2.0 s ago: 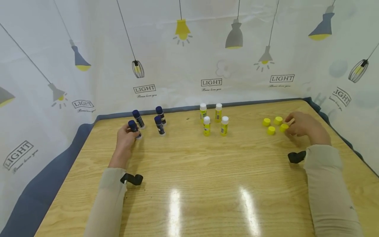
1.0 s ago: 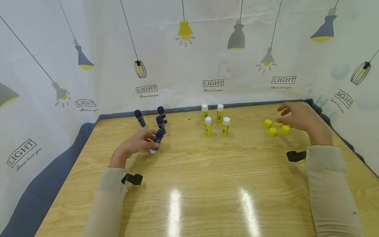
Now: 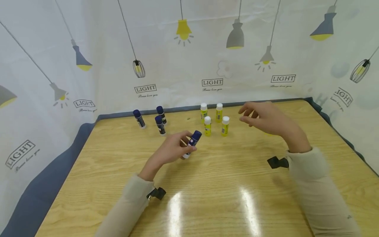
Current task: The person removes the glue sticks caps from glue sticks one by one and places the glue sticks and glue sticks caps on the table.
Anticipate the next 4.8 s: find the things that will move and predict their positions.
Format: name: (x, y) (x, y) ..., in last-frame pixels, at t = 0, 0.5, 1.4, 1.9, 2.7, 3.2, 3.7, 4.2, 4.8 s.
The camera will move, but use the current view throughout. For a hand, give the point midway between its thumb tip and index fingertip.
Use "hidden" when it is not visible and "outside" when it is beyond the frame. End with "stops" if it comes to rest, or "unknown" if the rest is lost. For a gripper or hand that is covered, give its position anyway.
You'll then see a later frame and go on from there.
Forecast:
dark blue glue stick: (191, 145) (197, 143) (199, 145) (199, 143) (199, 140) (201, 142) (215, 142) (230, 137) (231, 137)
dark blue glue stick cap: (197, 136) (204, 135) (209, 141) (209, 139) (220, 125) (229, 125) (243, 120) (255, 121) (266, 122)
left hand: (196, 141) (202, 144) (205, 145) (205, 143) (203, 141) (205, 142) (218, 142) (232, 137) (231, 137)
right hand: (237, 118) (214, 130) (208, 140) (207, 139) (215, 130) (223, 129) (238, 121) (250, 121) (259, 122)

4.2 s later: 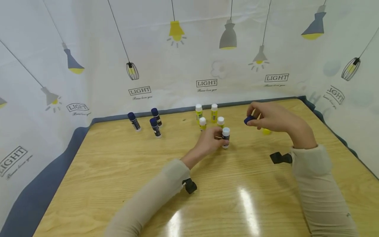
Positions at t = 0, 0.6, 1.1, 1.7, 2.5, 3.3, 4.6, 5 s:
dark blue glue stick cap: (249, 120) (260, 121) (270, 124) (278, 129) (285, 132) (286, 137) hidden hidden
left hand: (227, 137) (227, 137) (225, 140) (212, 140) (149, 112) (158, 124) (160, 127) (160, 126)
right hand: (244, 121) (253, 121) (265, 123) (273, 127) (281, 131) (283, 136) unknown

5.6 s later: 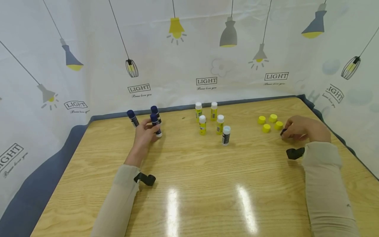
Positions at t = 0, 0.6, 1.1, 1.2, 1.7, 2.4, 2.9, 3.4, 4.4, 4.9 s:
dark blue glue stick cap: (284, 133) (285, 133) (282, 135) (280, 135) (272, 137) stops
dark blue glue stick: (156, 126) (165, 126) (167, 125) (167, 125) (169, 125) (180, 127) (198, 135) stops
dark blue glue stick cap: (154, 117) (164, 115) (167, 113) (167, 113) (170, 114) (183, 115) (206, 127) (211, 130) stops
left hand: (160, 121) (168, 119) (171, 119) (171, 119) (173, 119) (184, 123) (202, 137) (205, 138) stops
right hand: (280, 133) (276, 119) (278, 133) (277, 134) (270, 134) (258, 117) (212, 121) (205, 135) stops

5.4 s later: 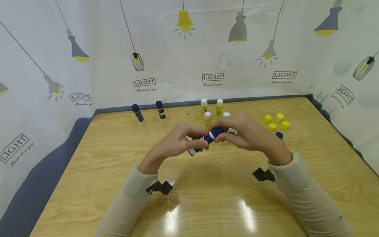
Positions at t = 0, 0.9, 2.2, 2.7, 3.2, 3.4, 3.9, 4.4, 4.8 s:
dark blue glue stick: (204, 142) (205, 143) (213, 132) stops
dark blue glue stick cap: (217, 132) (223, 130) (297, 123) (295, 132) stops
dark blue glue stick: (139, 115) (139, 115) (139, 115) (139, 115) (139, 115) (140, 115) (204, 137) (205, 141) (210, 143)
dark blue glue stick cap: (135, 107) (135, 107) (135, 107) (135, 107) (135, 107) (136, 107) (216, 128) (222, 130) (271, 107)
left hand: (209, 141) (213, 141) (216, 131) (200, 133) (139, 112) (145, 111) (208, 136) (212, 140) (214, 143)
right hand: (211, 136) (216, 134) (290, 123) (290, 131) (294, 131) (292, 121) (213, 126) (214, 134) (259, 112)

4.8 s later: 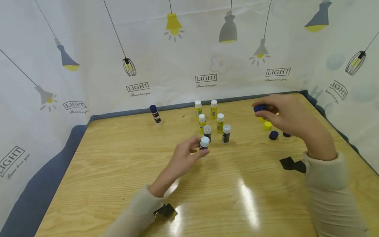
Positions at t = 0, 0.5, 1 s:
dark blue glue stick: (204, 145) (208, 152) (211, 151)
dark blue glue stick cap: (260, 109) (278, 145) (278, 150)
right hand: (251, 112) (274, 145) (275, 144)

